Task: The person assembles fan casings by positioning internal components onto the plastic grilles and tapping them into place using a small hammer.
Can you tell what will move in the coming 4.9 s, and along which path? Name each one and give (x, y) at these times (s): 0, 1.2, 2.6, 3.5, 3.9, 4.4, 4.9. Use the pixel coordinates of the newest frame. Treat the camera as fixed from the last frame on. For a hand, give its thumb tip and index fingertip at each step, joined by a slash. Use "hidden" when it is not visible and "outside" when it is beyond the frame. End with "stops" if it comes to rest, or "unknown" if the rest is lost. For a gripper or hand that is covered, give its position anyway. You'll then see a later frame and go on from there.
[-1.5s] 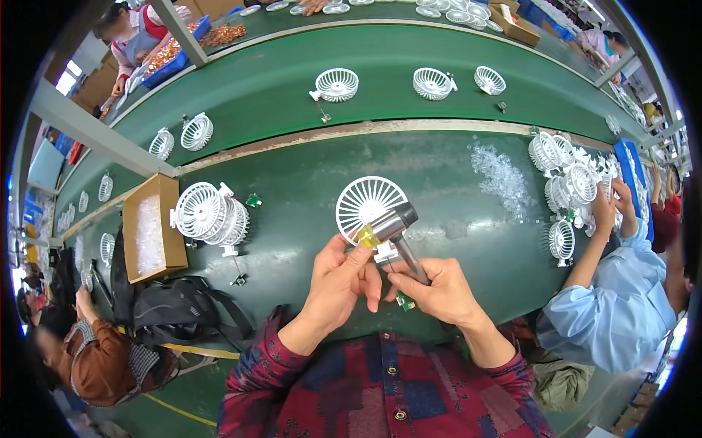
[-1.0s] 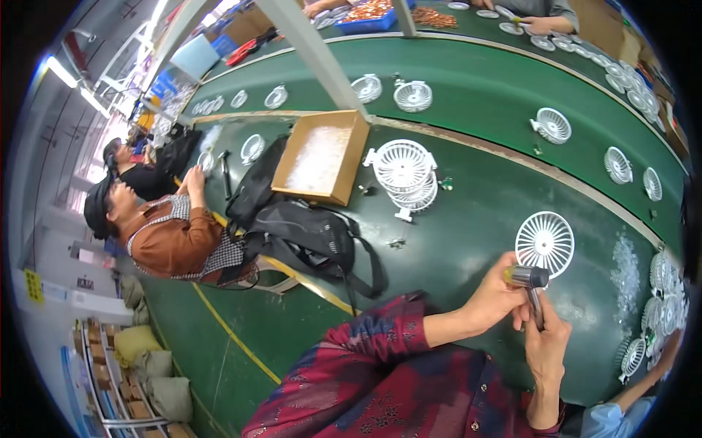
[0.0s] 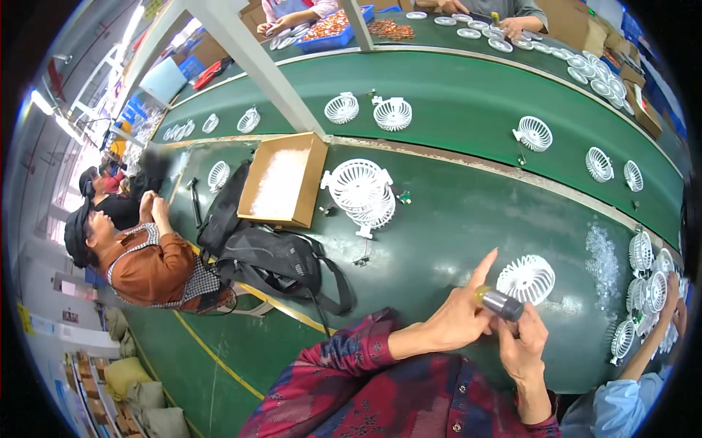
small hammer with yellow tip: (502, 310) (501, 290) (534, 238) (539, 253) (538, 282) (589, 246) (601, 246)
white fan grille with circuit board: (526, 280) (507, 259) (496, 282) (502, 277) (499, 281) (491, 292) (491, 293)
white fan grille with circuit board: (341, 107) (341, 107) (400, 108) (440, 245) stops
left hand: (488, 316)/(488, 250) (490, 289)/(484, 248) (421, 145)/(404, 116) (494, 310)/(509, 293) (485, 311)/(503, 300) (483, 299)/(490, 269) (497, 319)/(497, 269)
right hand: (503, 323)/(505, 312) (507, 310)/(512, 305) (522, 265)/(523, 272) (540, 273)/(543, 270) (547, 305)/(547, 301) (582, 263)/(586, 262) (595, 264)/(598, 270)

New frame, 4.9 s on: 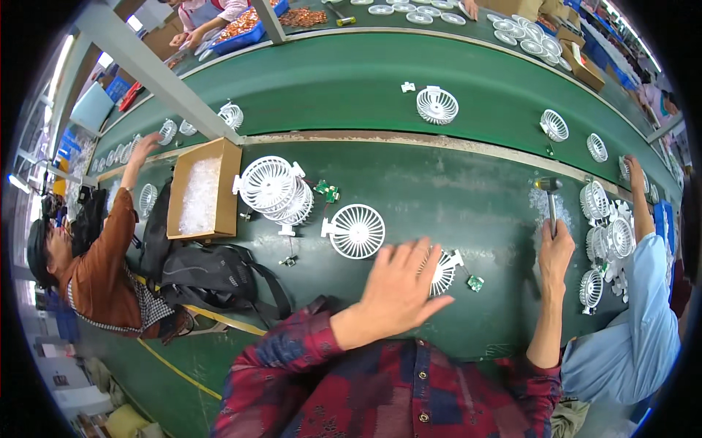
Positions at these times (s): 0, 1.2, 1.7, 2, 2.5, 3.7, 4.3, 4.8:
small hammer with yellow tip: (551, 204) (504, 236) (495, 245) (491, 246) (499, 248) (558, 267) (523, 258) (504, 230)
white fan grille with circuit board: (432, 272) (447, 281) (445, 288) (444, 284) (446, 281) (410, 107) (492, 117) (492, 117)
white fan grille with circuit board: (230, 116) (230, 116) (230, 116) (230, 116) (230, 116) (230, 116) (363, 124) (459, 263)
left hand: (445, 297)/(434, 246) (435, 303)/(436, 248) (441, 311)/(439, 254) (441, 303)/(436, 249) (442, 300)/(439, 245) (402, 134)/(393, 108) (372, 129)/(357, 132) (412, 238)/(415, 220)
right hand: (547, 223)/(551, 228) (488, 261)/(477, 262) (474, 272)/(459, 273) (468, 277)/(458, 271) (466, 280)/(461, 270) (529, 263)/(526, 259) (490, 269)/(485, 258) (488, 259)/(480, 248)

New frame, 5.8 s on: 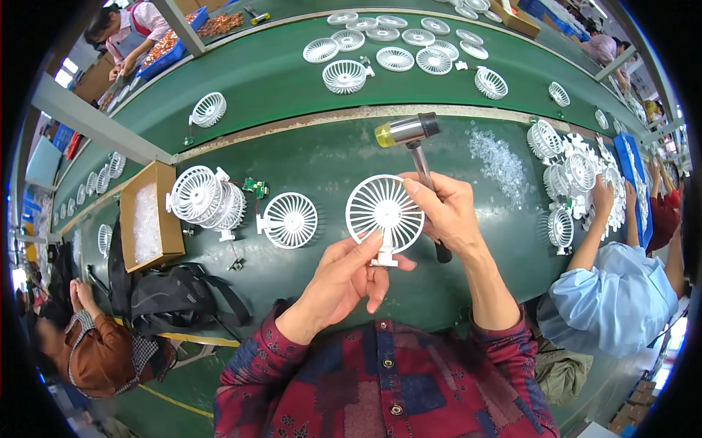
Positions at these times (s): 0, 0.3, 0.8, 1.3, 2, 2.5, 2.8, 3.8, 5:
small hammer with yellow tip: (419, 160) (406, 181) (381, 226) (370, 238) (393, 220) (381, 262) (381, 264) (443, 218) (456, 176)
white fan grille with circuit board: (385, 214) (352, 201) (343, 202) (355, 204) (352, 211) (360, 225) (368, 235) (359, 236) (364, 241)
left hand: (371, 233)/(396, 240) (357, 229)/(377, 226) (351, 228)/(356, 216) (356, 236)/(356, 228) (366, 235)/(369, 228) (378, 233)/(387, 253) (370, 231)/(391, 256) (375, 267)/(378, 246) (377, 264)/(358, 216)
right hand: (406, 184)/(397, 186) (395, 208)/(386, 198) (388, 257)/(387, 234) (384, 264)/(386, 245) (403, 251)/(404, 240) (406, 270)/(392, 251) (402, 263)/(395, 251) (446, 245)/(442, 225) (442, 210)/(442, 209)

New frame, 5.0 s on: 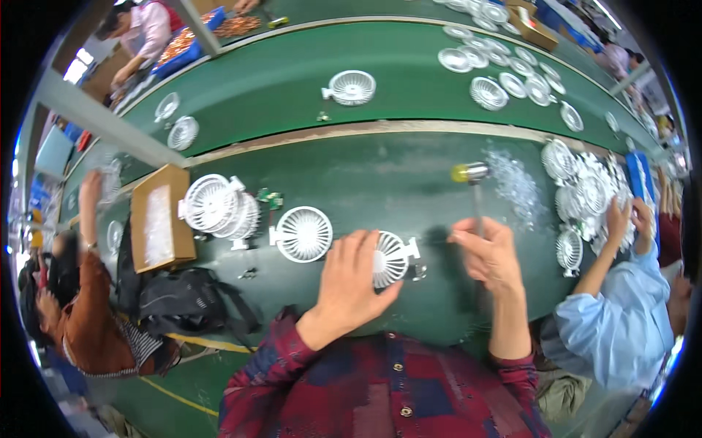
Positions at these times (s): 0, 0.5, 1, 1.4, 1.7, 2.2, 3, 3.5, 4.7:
small hammer with yellow tip: (476, 199) (447, 217) (456, 221) (454, 229) (426, 241) (426, 248) (540, 249) (481, 238) (463, 194)
white fan grille with circuit board: (382, 258) (397, 272) (399, 273) (398, 276) (391, 275) (388, 270) (316, 85) (410, 87) (410, 87)
white fan grille with circuit board: (183, 132) (183, 132) (183, 132) (183, 132) (183, 132) (183, 132) (183, 132) (244, 112) (424, 257)
left hand: (392, 280)/(377, 233) (400, 296)/(392, 243) (402, 295)/(392, 243) (401, 297)/(391, 241) (396, 294)/(385, 239) (393, 287)/(373, 234) (347, 122)/(324, 85) (274, 129)/(264, 121) (348, 244)/(359, 227)
right hand: (460, 232)/(459, 230) (434, 243)/(422, 253) (433, 246)/(422, 251) (430, 260)/(421, 255) (423, 267)/(427, 249) (421, 271)/(425, 271) (497, 240)/(489, 255) (459, 249)/(448, 263) (456, 221)/(439, 231)

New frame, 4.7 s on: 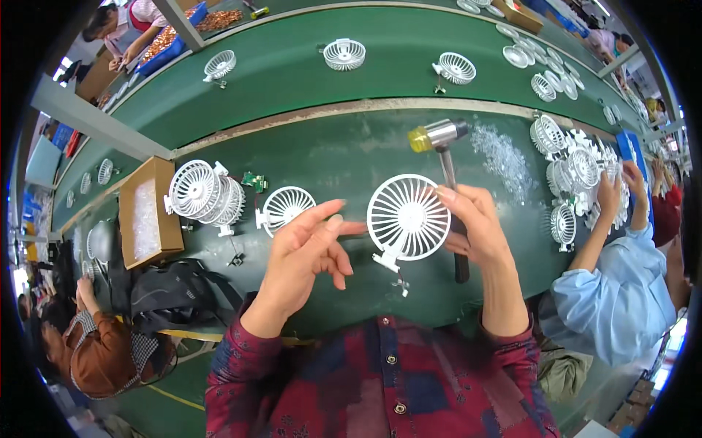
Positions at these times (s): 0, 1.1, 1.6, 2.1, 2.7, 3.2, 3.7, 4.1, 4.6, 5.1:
small hammer with yellow tip: (446, 163) (421, 234) (379, 267) (397, 292) (386, 300) (428, 222) (395, 230) (361, 236) (455, 210) (493, 192)
white fan grille with circuit board: (408, 217) (378, 194) (372, 191) (389, 196) (424, 217) (396, 188) (398, 191) (402, 204) (466, 244) (474, 249)
left hand: (331, 220)/(342, 204) (368, 225)/(376, 222) (381, 241)/(366, 201) (385, 247)/(345, 199) (383, 256)/(351, 197) (371, 228)/(354, 194) (376, 232)/(353, 191) (361, 233)/(347, 200) (465, 225)/(483, 211) (617, 278)/(648, 276)
right hand: (442, 190)/(425, 203) (401, 270)/(396, 256) (404, 273)/(396, 239) (406, 258)/(405, 233) (406, 274)/(400, 248) (401, 251)/(403, 225) (406, 257)/(411, 243) (387, 263)/(389, 245) (437, 240)/(438, 239) (460, 256)/(465, 233)

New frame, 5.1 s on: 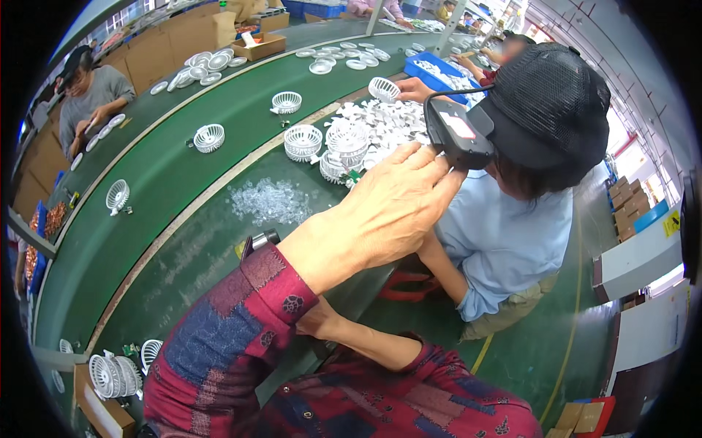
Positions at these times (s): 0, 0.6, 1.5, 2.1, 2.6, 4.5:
small hammer with yellow tip: (261, 243) (279, 253) (245, 266) (234, 282) (278, 236) (222, 290)
white fan grille with circuit board: (241, 314) (250, 313) (240, 327) (223, 332) (222, 344) (226, 352)
left hand: (420, 210)/(459, 169) (323, 381)/(339, 356) (161, 378)/(148, 359) (238, 362)/(233, 340) (238, 372)/(230, 356) (246, 364)/(204, 333)
right hand: (274, 310)/(263, 292) (271, 299)/(270, 295) (245, 296)/(252, 300) (251, 298)/(247, 285) (281, 258)/(289, 261) (228, 312)/(232, 326)

